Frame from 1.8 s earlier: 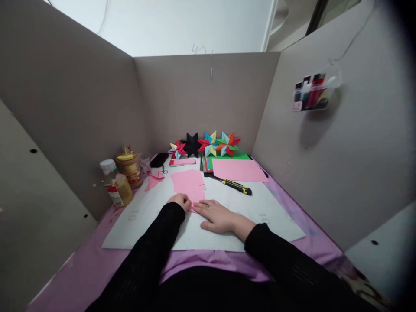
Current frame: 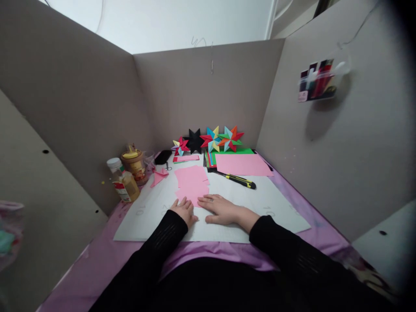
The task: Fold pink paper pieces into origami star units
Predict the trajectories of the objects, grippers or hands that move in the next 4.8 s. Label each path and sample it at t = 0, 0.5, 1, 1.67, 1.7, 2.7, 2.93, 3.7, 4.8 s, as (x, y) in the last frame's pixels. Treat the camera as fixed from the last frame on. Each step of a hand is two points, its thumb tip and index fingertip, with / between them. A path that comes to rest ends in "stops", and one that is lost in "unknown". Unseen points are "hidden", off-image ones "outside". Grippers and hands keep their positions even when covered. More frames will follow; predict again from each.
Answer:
left hand: (196, 217)/(195, 205) (208, 226)/(207, 210) (208, 226)/(206, 205) (211, 225)/(207, 207) (211, 226)/(207, 207) (189, 218)/(185, 202) (204, 221)/(198, 202) (191, 215)/(182, 201) (189, 195)/(182, 186)
right hand: (207, 223)/(197, 203) (207, 224)/(197, 202) (208, 222)/(199, 195) (207, 221)/(198, 202) (207, 221)/(198, 203) (208, 213)/(203, 212) (207, 212)/(203, 212) (208, 215)/(201, 209) (211, 200)/(206, 195)

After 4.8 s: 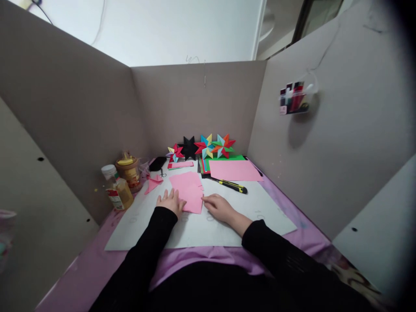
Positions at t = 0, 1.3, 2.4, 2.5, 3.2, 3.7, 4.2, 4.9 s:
folded pink paper piece: (191, 203) (194, 207) (189, 185) (189, 185) (188, 185) (181, 183) (177, 181) (196, 194)
left hand: (184, 202)/(177, 193) (182, 202)/(185, 203) (188, 195)/(187, 199) (189, 196)/(187, 199) (185, 194)/(185, 199) (185, 193)/(182, 200) (183, 192)/(181, 199) (195, 209)/(187, 212)
right hand: (206, 206)/(200, 201) (210, 197)/(207, 195) (192, 193)/(191, 192) (192, 192)/(191, 192) (190, 196)/(190, 194) (189, 199)/(190, 193) (189, 199)/(191, 193) (208, 180)/(210, 184)

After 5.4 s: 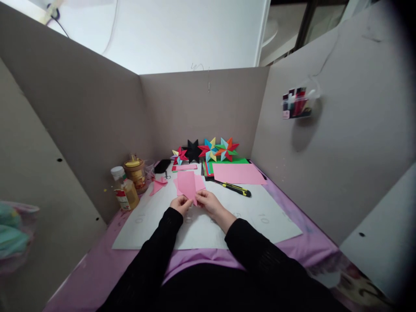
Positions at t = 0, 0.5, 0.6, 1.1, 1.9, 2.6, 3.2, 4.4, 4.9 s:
folded pink paper piece: (187, 185) (181, 187) (181, 188) (181, 186) (184, 186) (184, 187) (190, 197) stops
left hand: (194, 200)/(189, 205) (193, 200)/(190, 207) (193, 200)/(191, 206) (194, 201)/(192, 206) (187, 196)/(184, 193) (190, 197)/(189, 199) (184, 198)/(180, 188) (183, 199)/(183, 195) (184, 201)/(185, 195)
right hand: (195, 196)/(195, 197) (194, 201)/(191, 191) (195, 201)/(191, 191) (195, 200)/(192, 193) (195, 200)/(193, 196) (199, 193)/(198, 196) (208, 190)/(206, 187) (205, 197)/(201, 191) (206, 194)/(204, 190)

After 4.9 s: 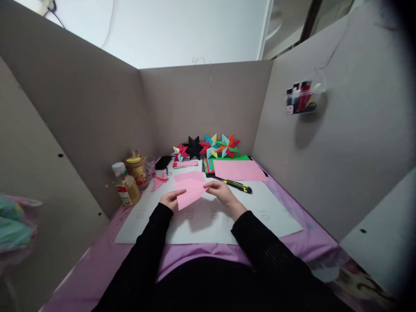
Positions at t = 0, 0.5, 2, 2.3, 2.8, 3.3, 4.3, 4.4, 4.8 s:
right hand: (206, 190)/(204, 186) (206, 188)/(207, 186) (205, 187)/(206, 190) (204, 188)/(206, 191) (202, 194)/(200, 195) (200, 197)/(197, 199) (197, 197)/(196, 197) (200, 193)/(199, 194) (209, 183)/(209, 185)

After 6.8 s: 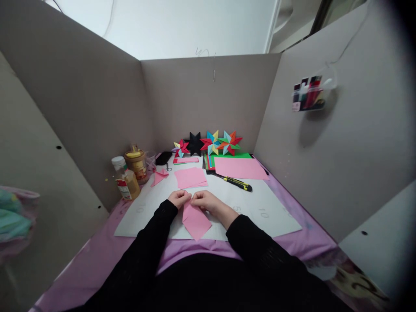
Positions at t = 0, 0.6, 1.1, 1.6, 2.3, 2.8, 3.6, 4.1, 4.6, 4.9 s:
folded pink paper piece: (196, 220) (200, 220) (198, 225) (195, 213) (194, 217) (197, 210) (193, 205) (184, 195) (194, 189) (196, 189)
left hand: (192, 194)/(186, 201) (191, 194)/(187, 199) (185, 190)/(184, 196) (191, 196)/(189, 199) (193, 200)/(191, 202) (192, 198)/(191, 201) (188, 192)/(185, 197) (173, 183)/(172, 186) (178, 184)/(176, 175) (184, 189)/(182, 181)
right hand: (193, 204)/(195, 205) (195, 203)/(197, 203) (195, 205)/(196, 204) (196, 194)/(199, 196) (194, 194)/(198, 196) (196, 191)/(203, 194) (195, 197)/(199, 199) (200, 193)/(203, 195) (201, 188)/(203, 182) (205, 185)/(206, 181)

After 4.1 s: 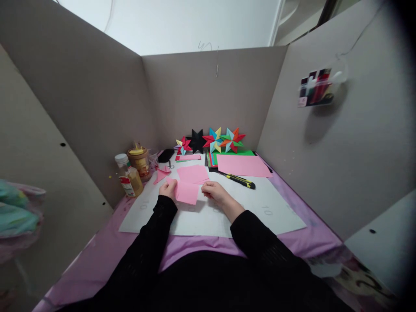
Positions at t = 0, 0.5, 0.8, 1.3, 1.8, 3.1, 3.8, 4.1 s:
folded pink paper piece: (187, 192) (197, 186) (199, 186) (200, 182) (198, 182) (201, 180) (198, 180) (196, 182)
left hand: (176, 180)/(175, 184) (181, 181)/(178, 173) (187, 186)/(185, 178) (186, 185)/(185, 182) (185, 185)/(184, 183) (188, 187)/(186, 184) (194, 192)/(195, 185) (197, 197)/(200, 187)
right hand: (203, 190)/(206, 192) (204, 186)/(206, 180) (209, 182)/(209, 178) (218, 172)/(207, 173) (209, 179)/(208, 170) (202, 188)/(201, 174) (200, 191)/(198, 189) (199, 192)/(200, 191)

